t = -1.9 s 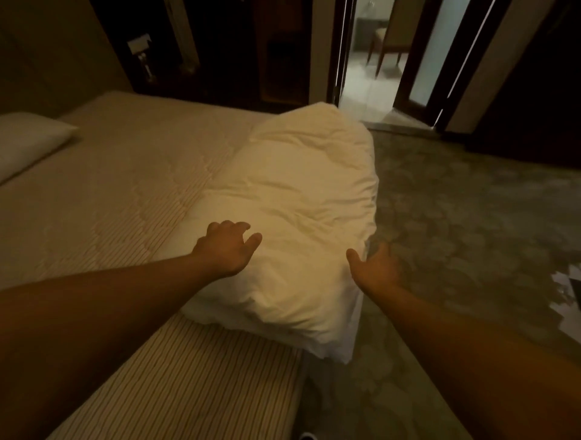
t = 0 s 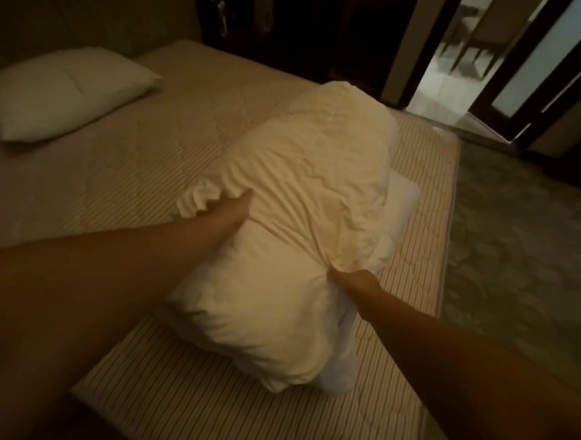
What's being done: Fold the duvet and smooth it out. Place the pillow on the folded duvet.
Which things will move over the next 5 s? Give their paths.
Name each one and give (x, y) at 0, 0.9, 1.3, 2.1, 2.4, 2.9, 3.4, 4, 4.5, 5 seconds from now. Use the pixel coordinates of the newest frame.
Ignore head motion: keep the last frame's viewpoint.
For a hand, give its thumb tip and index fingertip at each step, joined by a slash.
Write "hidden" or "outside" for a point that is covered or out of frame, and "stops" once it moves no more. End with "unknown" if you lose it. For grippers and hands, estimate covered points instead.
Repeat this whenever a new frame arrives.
white duvet: (295, 231) (371, 243) (371, 243) (307, 212) (315, 213) (301, 225) stops
left hand: (264, 200)/(235, 199) (444, 309)/(390, 284) (378, 299)/(336, 265) (340, 280)/(323, 265) (471, 326)/(424, 315) (442, 274)/(385, 246) (383, 186)/(356, 180) (285, 207)/(256, 206) (242, 217)/(211, 221) (259, 226)/(227, 234)
right hand: (328, 271)/(345, 275) (524, 278)/(515, 229) (434, 246)/(424, 196) (394, 176)/(384, 170) (450, 205)/(436, 205) (418, 210)/(407, 209) (355, 155)/(343, 140) (300, 185)/(289, 167) (285, 172)/(275, 158) (300, 173)/(291, 161)

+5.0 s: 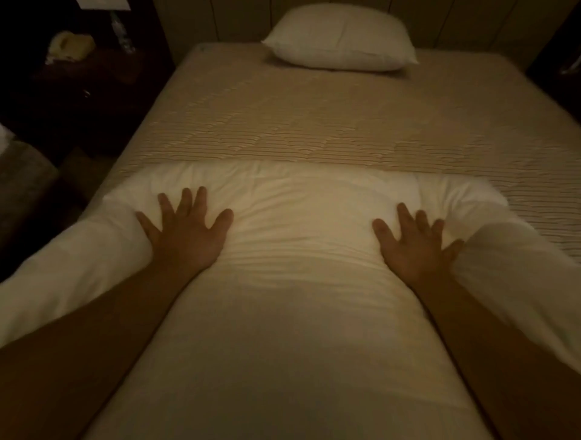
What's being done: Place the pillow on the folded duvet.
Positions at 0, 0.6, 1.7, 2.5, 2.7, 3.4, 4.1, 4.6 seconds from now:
left hand: (232, 209)/(206, 183) (155, 295)/(149, 247) unknown
right hand: (379, 222)/(400, 204) (390, 308)/(420, 270) unknown

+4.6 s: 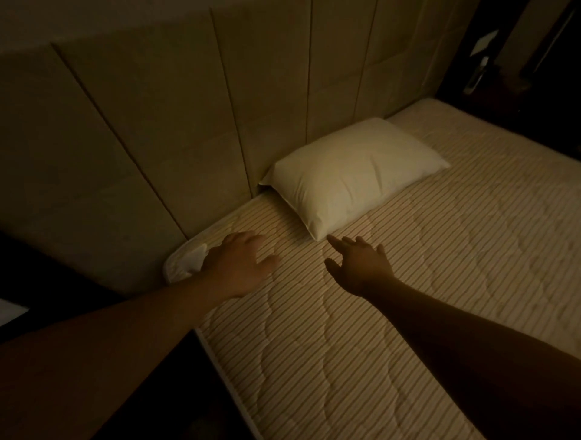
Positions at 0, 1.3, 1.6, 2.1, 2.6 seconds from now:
white pillow: (352, 174) (339, 239) (337, 245) (345, 249) (493, 298)
left hand: (278, 251)/(264, 228) (306, 285)/(300, 288) (289, 261)/(274, 251) (311, 222)/(299, 234) (539, 269)/(492, 275)
right hand: (325, 256)/(331, 231) (343, 372)/(346, 372) (348, 307)/(353, 321) (380, 258)/(383, 263) outside

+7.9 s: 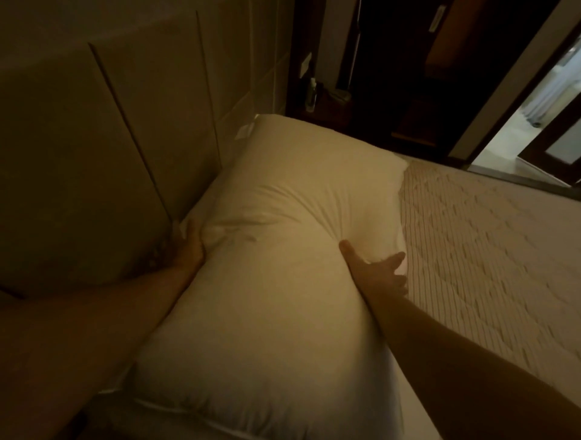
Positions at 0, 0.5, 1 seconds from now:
white pillow: (277, 268) (257, 266) (234, 265)

